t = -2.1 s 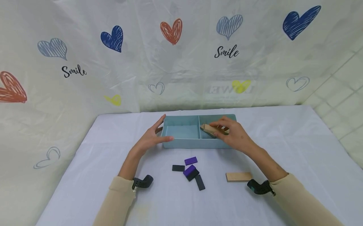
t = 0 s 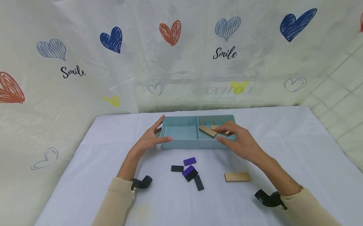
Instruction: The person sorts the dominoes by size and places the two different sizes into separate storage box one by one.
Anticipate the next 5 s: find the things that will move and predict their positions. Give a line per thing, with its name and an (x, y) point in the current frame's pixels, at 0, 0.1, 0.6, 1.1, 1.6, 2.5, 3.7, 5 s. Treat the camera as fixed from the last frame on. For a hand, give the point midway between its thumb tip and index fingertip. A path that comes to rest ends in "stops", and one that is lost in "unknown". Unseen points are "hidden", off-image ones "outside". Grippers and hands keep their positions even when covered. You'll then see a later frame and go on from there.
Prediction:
large wooden domino: (238, 177) (238, 177) (238, 177) (238, 177) (238, 177) (238, 177) (238, 177) (232, 168)
right hand: (221, 135) (221, 136) (223, 139) (226, 144) (228, 150) (234, 161) (240, 180) (234, 171)

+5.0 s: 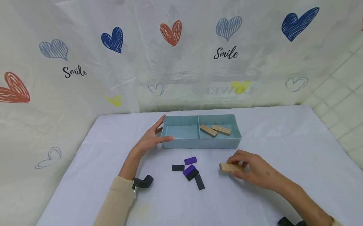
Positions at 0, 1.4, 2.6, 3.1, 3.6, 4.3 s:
large wooden domino: (232, 168) (231, 146) (228, 130) (228, 129) (229, 132) (230, 134)
right hand: (234, 171) (233, 148) (232, 133) (231, 131) (231, 133) (234, 137)

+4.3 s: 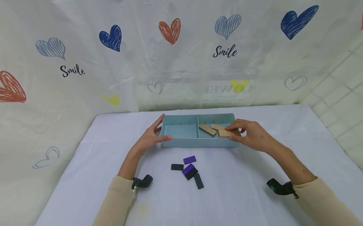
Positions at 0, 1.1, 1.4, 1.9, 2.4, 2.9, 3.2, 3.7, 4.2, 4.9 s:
right hand: (233, 135) (231, 132) (228, 133) (223, 138) (220, 143) (215, 150) (214, 152) (210, 157) (207, 166) (204, 175)

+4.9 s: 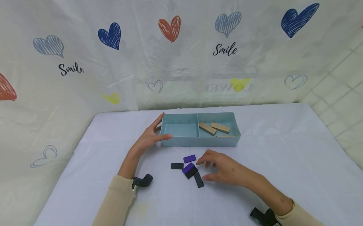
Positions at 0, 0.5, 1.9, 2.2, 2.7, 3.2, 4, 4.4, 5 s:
small black domino: (199, 180) (198, 180) (202, 172) (203, 167) (202, 157) (202, 152) (200, 142) (198, 137) (196, 130)
right hand: (205, 173) (202, 179) (203, 173) (206, 170) (205, 159) (204, 153) (203, 144) (201, 138) (200, 131)

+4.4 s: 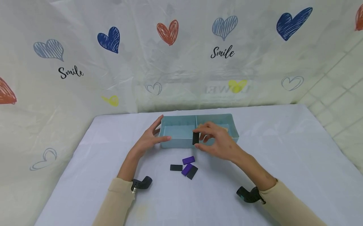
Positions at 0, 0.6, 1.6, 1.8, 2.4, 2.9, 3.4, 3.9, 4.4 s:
small black domino: (196, 138) (195, 132) (192, 121) (192, 120) (192, 118) (192, 119) (192, 119) (192, 119) (193, 128)
right hand: (199, 140) (198, 133) (195, 122) (195, 121) (195, 119) (196, 119) stops

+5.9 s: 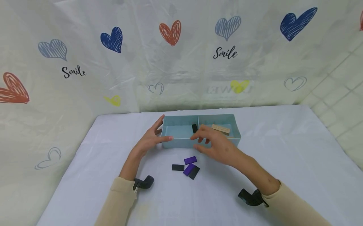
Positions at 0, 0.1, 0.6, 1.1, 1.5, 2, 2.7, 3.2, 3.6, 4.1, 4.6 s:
small black domino: (194, 173) (194, 173) (194, 173) (194, 173) (194, 173) (194, 173) (194, 172) (194, 173) (194, 175) (194, 172) (193, 161)
right hand: (197, 145) (197, 148) (195, 154) (195, 159) (196, 166) (197, 170) (194, 176) (197, 175) (199, 177) (199, 175) (198, 164)

